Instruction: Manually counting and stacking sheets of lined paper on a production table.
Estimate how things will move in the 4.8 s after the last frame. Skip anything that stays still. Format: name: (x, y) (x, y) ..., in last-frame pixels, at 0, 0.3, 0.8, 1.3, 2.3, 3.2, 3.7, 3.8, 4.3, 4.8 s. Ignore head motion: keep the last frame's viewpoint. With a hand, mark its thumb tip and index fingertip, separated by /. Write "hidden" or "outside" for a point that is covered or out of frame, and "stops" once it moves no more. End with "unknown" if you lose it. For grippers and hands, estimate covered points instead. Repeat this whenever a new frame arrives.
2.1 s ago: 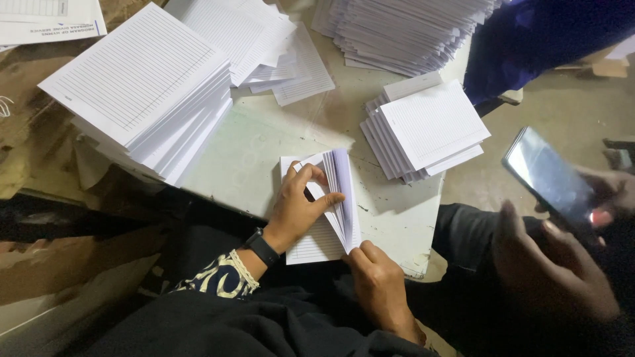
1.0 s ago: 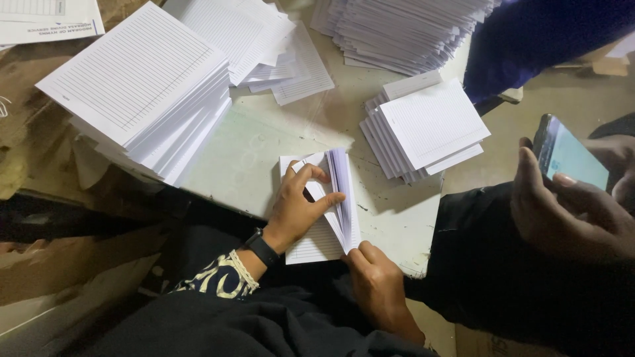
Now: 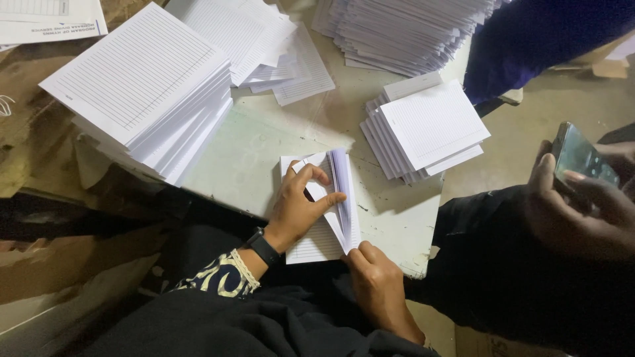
left hand: (344, 196)/(324, 186) (342, 194)/(324, 186) (332, 194)/(314, 167) (341, 195)/(315, 149) (333, 192)/(329, 173) stops
right hand: (346, 255)/(356, 267) (347, 255)/(355, 264) (349, 256)/(360, 268) (392, 224)/(389, 244) (383, 211)/(385, 225) stops

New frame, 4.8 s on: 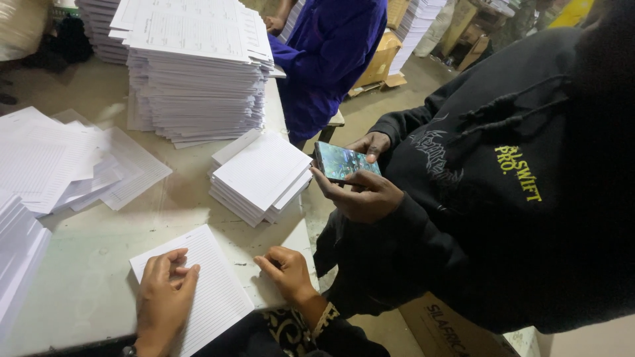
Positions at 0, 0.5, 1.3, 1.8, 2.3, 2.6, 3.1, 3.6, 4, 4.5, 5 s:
left hand: (195, 269)/(186, 253) (194, 268)/(186, 254) (195, 268)/(186, 253) (194, 269)/(186, 253) (194, 269)/(186, 254) (194, 270)/(185, 254) (193, 269)/(187, 256) (208, 272)/(197, 255) (211, 266)/(207, 261) (208, 266)/(206, 261) (191, 264)/(193, 262)
right hand: (256, 258)/(267, 271) (256, 261)/(257, 260) (258, 263)/(257, 259) (256, 263)/(257, 259) (257, 263)/(257, 260) (258, 264)/(258, 259) (252, 296)/(249, 294) (249, 308)/(256, 313) (252, 308)/(263, 314) (241, 308)/(254, 315) (241, 308)/(255, 315)

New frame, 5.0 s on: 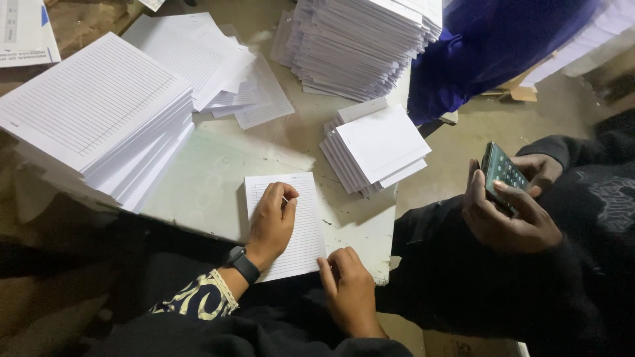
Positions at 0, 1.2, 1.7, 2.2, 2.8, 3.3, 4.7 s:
left hand: (291, 200)/(294, 199) (299, 205)/(299, 201) (299, 206)/(298, 202) (298, 207)/(298, 202) (297, 208)/(299, 203) (298, 204)/(298, 203) (316, 212)/(290, 185)
right hand: (321, 260)/(329, 272) (318, 258)/(330, 270) (318, 255)/(329, 268) (318, 256)/(329, 270) (316, 259)/(330, 270) (311, 263)/(324, 272) (318, 276)/(319, 280)

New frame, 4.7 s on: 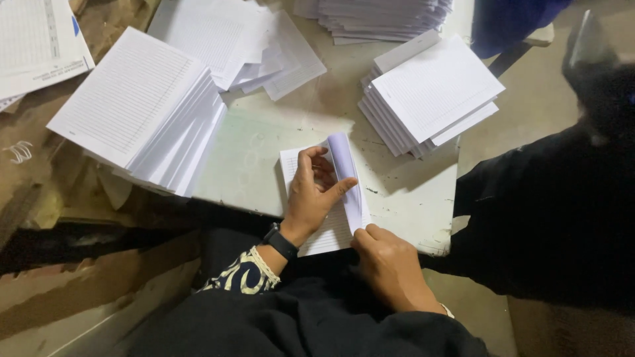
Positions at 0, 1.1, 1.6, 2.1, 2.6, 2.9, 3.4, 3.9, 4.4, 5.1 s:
left hand: (354, 181)/(326, 154) (352, 188)/(321, 151) (350, 186)/(315, 142) (332, 180)/(332, 172) (350, 184)/(325, 178) (348, 182)/(327, 177) (345, 178)/(328, 176) (346, 180)/(327, 177) (327, 180)/(329, 165) (347, 180)/(327, 175)

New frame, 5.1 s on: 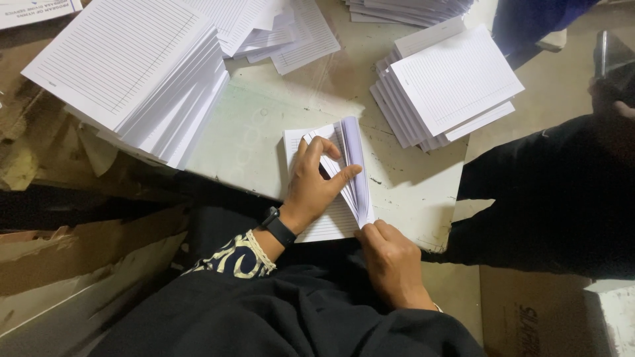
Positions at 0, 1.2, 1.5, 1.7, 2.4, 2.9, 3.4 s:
left hand: (358, 167)/(336, 159) (350, 165)/(332, 139) (349, 167)/(330, 137) (350, 166)/(329, 138) (357, 165)/(337, 163) stops

